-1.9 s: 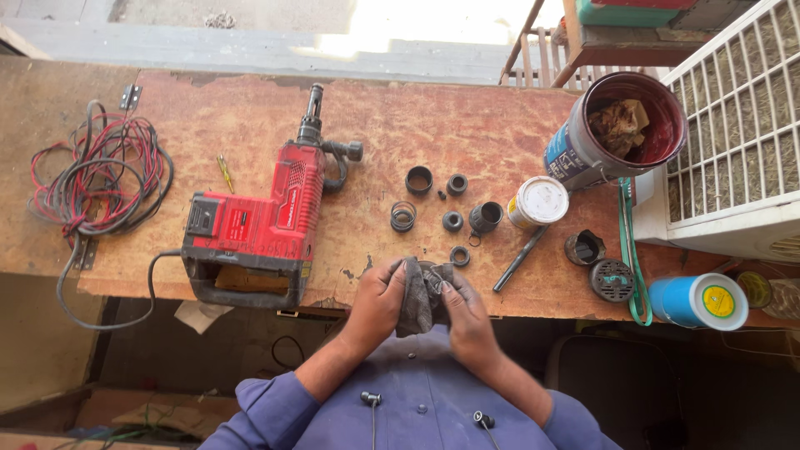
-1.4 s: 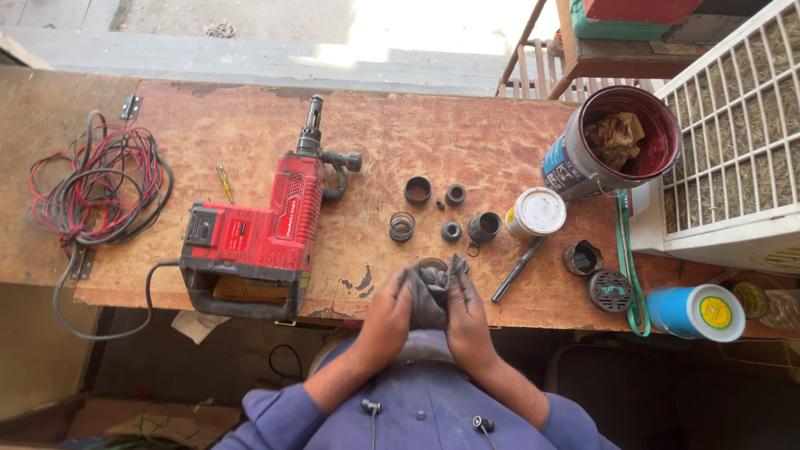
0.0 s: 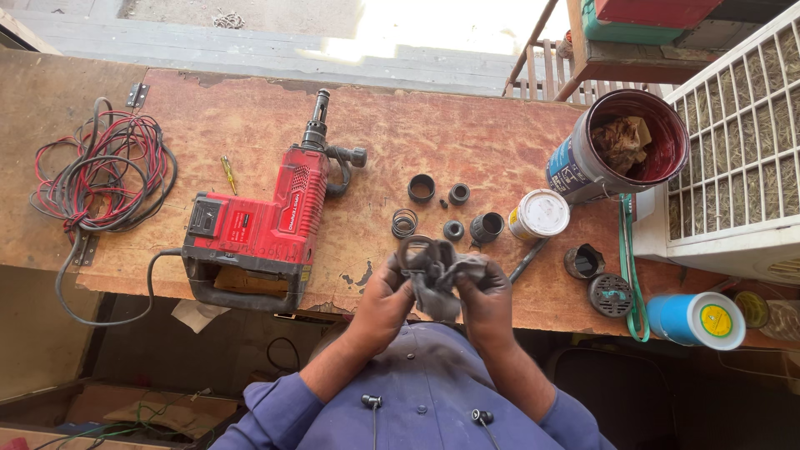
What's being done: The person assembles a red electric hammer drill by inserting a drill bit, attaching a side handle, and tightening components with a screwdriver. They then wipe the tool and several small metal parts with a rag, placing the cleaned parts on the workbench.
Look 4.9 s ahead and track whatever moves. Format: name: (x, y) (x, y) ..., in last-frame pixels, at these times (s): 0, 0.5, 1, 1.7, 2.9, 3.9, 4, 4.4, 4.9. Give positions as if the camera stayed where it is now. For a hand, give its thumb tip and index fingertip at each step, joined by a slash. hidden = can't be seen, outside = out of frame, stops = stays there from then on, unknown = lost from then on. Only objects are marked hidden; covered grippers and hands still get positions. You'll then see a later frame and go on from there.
dark grey rag: (440, 288) (431, 299) (404, 274) (424, 287) (430, 298) (374, 287) (341, 281) (307, 303) (322, 296)
notched flat metal washer: (416, 252) (433, 258) (442, 260) (429, 276) (436, 278) (386, 261) (358, 258) (323, 279) (352, 267)
left hand: (419, 273)/(424, 254) (419, 282)/(423, 270) (375, 249)/(391, 247) (412, 280)/(414, 269) (423, 292)/(429, 274) (365, 280)/(366, 271) (338, 262)/(340, 262) (297, 251)/(312, 265) (294, 279)/(306, 257)
right hand: (457, 273)/(456, 263) (442, 273)/(440, 265) (452, 277)/(442, 272) (425, 289)/(427, 280) (450, 271)/(438, 277) (405, 252)/(393, 263) (374, 264)/(370, 267) (327, 293)/(324, 288) (349, 285)/(352, 280)

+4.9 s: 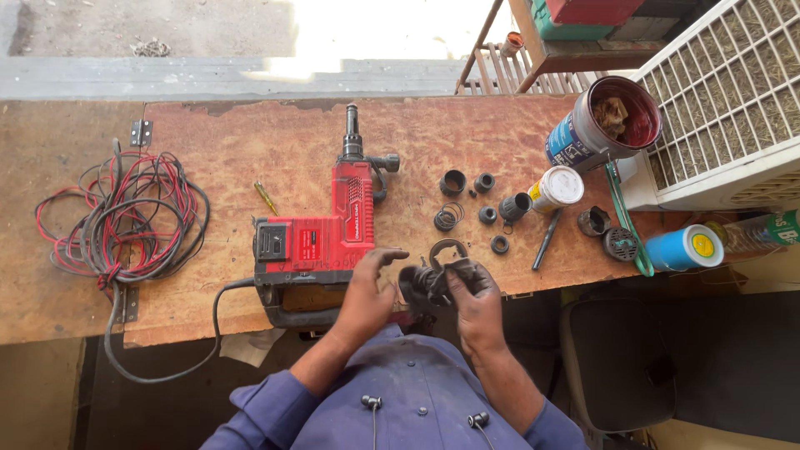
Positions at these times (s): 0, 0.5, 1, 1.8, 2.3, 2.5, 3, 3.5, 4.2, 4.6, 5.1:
dark grey rag: (425, 288) (403, 301) (471, 270) (450, 288) (479, 267) (485, 263) (524, 265) (502, 270) (502, 263) (480, 265) (511, 283)
notched flat metal washer: (448, 255) (399, 264) (411, 269) (435, 263) (453, 259) (466, 246) hidden hidden hidden (493, 237) (516, 252)
left hand: (394, 278)/(401, 255) (384, 265)/(386, 259) (394, 277)/(393, 267) (421, 284)/(427, 280) (457, 267)/(462, 250) (466, 251)/(462, 249) (508, 261)/(507, 252) (502, 272)/(496, 260) (486, 260)/(484, 260) (481, 246)/(477, 245) (501, 271)/(514, 260)
right hand: (449, 272)/(449, 267) (437, 271)/(436, 269) (541, 268)/(508, 235) (450, 279)/(439, 265) (478, 257)/(470, 256) (477, 269)/(471, 258) (516, 252)/(509, 258) (499, 259)/(493, 259) (511, 260)/(504, 252) (499, 255)/(500, 242) (528, 248)/(508, 253)

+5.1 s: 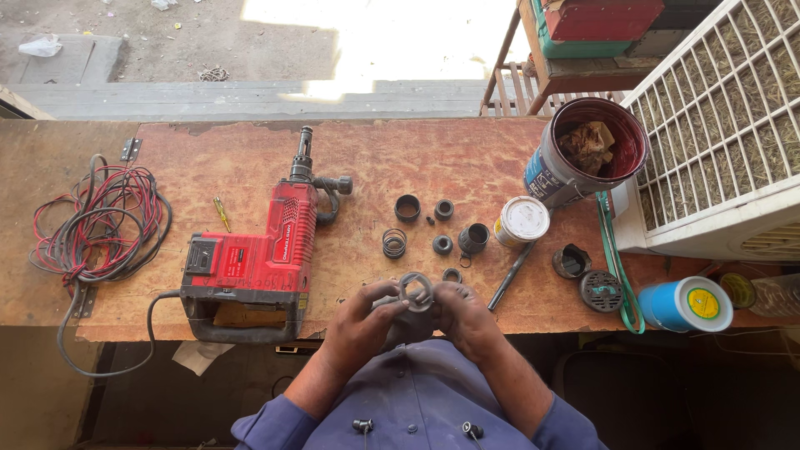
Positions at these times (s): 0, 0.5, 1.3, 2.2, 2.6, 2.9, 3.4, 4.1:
dark grey rag: (410, 325) (401, 312) (352, 292) (353, 292) (338, 280) (360, 277) (366, 268) (369, 286)
notched flat metal washer: (416, 291) (421, 278) (507, 291) (526, 295) stops
plain metal ring washer: (452, 276) (452, 276) (452, 276) (452, 277) (454, 279) (458, 282) (416, 305) (399, 298)
left hand: (396, 311)/(404, 301) (400, 301)/(396, 284) (335, 272)/(349, 265) (352, 294)/(347, 279) (295, 264)/(330, 262) (358, 272)/(374, 273) (387, 292)/(380, 254) (369, 320)/(356, 263)
right hand: (442, 287)/(424, 291) (439, 280)/(427, 283) (512, 285)/(502, 291) (443, 285)/(454, 262) (444, 287)/(457, 269) (450, 289)/(464, 270) (427, 323)/(412, 291) (413, 311)/(387, 285)

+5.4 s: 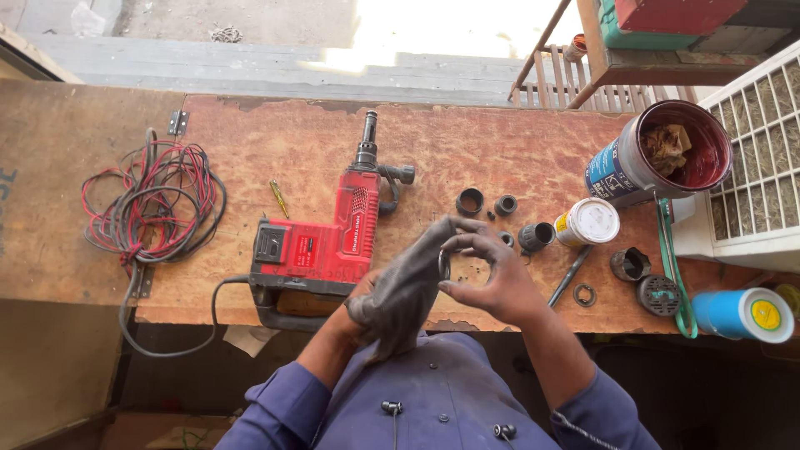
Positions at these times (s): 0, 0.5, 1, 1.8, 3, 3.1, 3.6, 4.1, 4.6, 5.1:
dark grey rag: (402, 294) (408, 288) (420, 306) (433, 297) (489, 296) (494, 296) (494, 299) (493, 299) (503, 308) (499, 304)
left hand: (409, 291)/(430, 270) (409, 288)/(412, 285) (407, 301)/(419, 286) (433, 292)/(441, 285) (498, 285)/(498, 276) (501, 294)/(501, 276) (494, 287)/(488, 287) (493, 293)/(492, 282) (503, 294)/(500, 299) (500, 299)/(490, 298)
right hand: (444, 287)/(447, 250) (415, 303)/(437, 250) (407, 325)/(403, 304) (474, 298)/(442, 281) (502, 283)/(490, 282) (501, 283)/(489, 288) (494, 308)/(487, 299) (498, 297)/(489, 288) (516, 300)/(496, 300) (509, 307)/(500, 296)

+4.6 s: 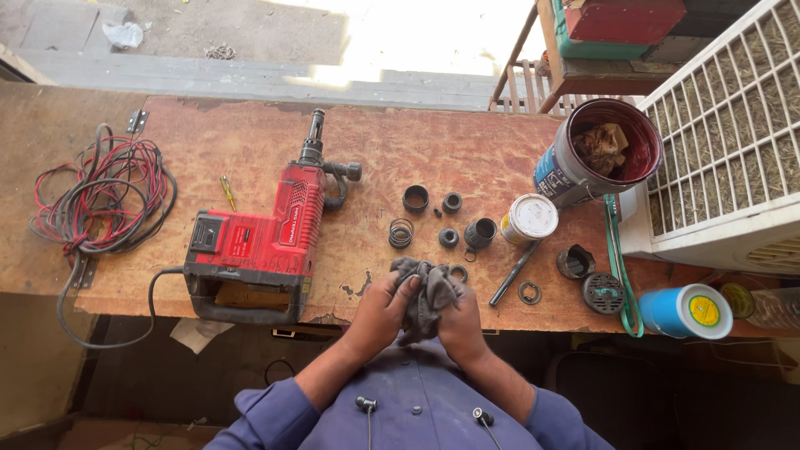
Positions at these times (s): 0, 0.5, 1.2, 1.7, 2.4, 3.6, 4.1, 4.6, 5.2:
dark grey rag: (424, 295) (419, 290) (441, 287) (458, 289) (442, 321) (399, 285) (292, 255) (334, 324) (336, 279)
plain metal ring washer: hidden hidden hidden (436, 273) (440, 285) (455, 297) (552, 302) stops
left hand: (420, 279)/(421, 286) (417, 284)/(409, 283) (402, 266)/(393, 251) (430, 284)/(428, 274) (428, 292)/(429, 271) (400, 266)/(394, 257) (282, 236)/(311, 225) (353, 332)/(345, 332) (333, 284)/(340, 268)
right hand: (437, 287)/(420, 288) (432, 295)/(425, 285) (447, 282)/(437, 278) (457, 278)/(445, 286) (453, 285)/(446, 284) (464, 301)/(460, 302) (556, 290)/(549, 304) (423, 263)/(432, 246) (409, 240)/(416, 214)

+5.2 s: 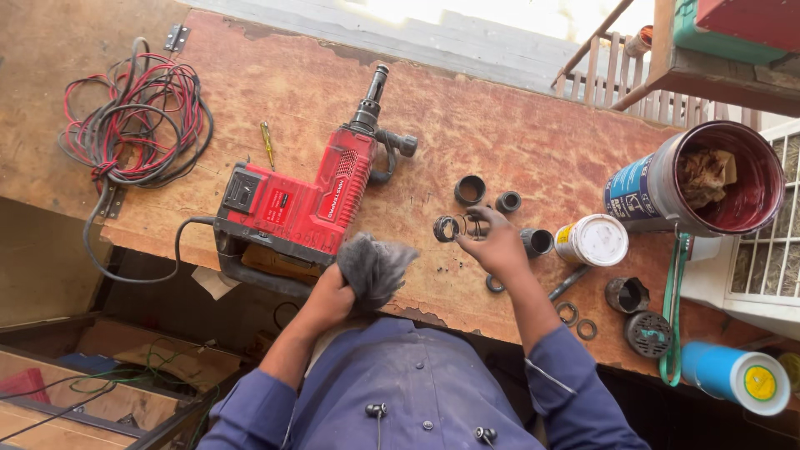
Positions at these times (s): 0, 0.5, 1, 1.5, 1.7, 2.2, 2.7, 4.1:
dark grey rag: (372, 269) (421, 266) (378, 241) (428, 272) (429, 270) (425, 263) (430, 270) (412, 248)
metal coil spring: (460, 228) (454, 261) (489, 251) (463, 276) (461, 273) (458, 269) (455, 270) (440, 258)
left hand: (368, 274)/(378, 257) (435, 267)/(439, 271) (399, 226)/(394, 217) (433, 283)/(440, 269) (440, 283)/(444, 269) (433, 277)/(428, 265) (440, 266)/(441, 256) (420, 240)/(429, 243)
right hand: (456, 238)/(468, 209) (457, 275)/(464, 247) (496, 263)/(500, 249) (480, 275)/(465, 266) (479, 272)/(462, 269) (466, 272)/(462, 262) (462, 269)/(458, 260) (451, 261)/(448, 249)

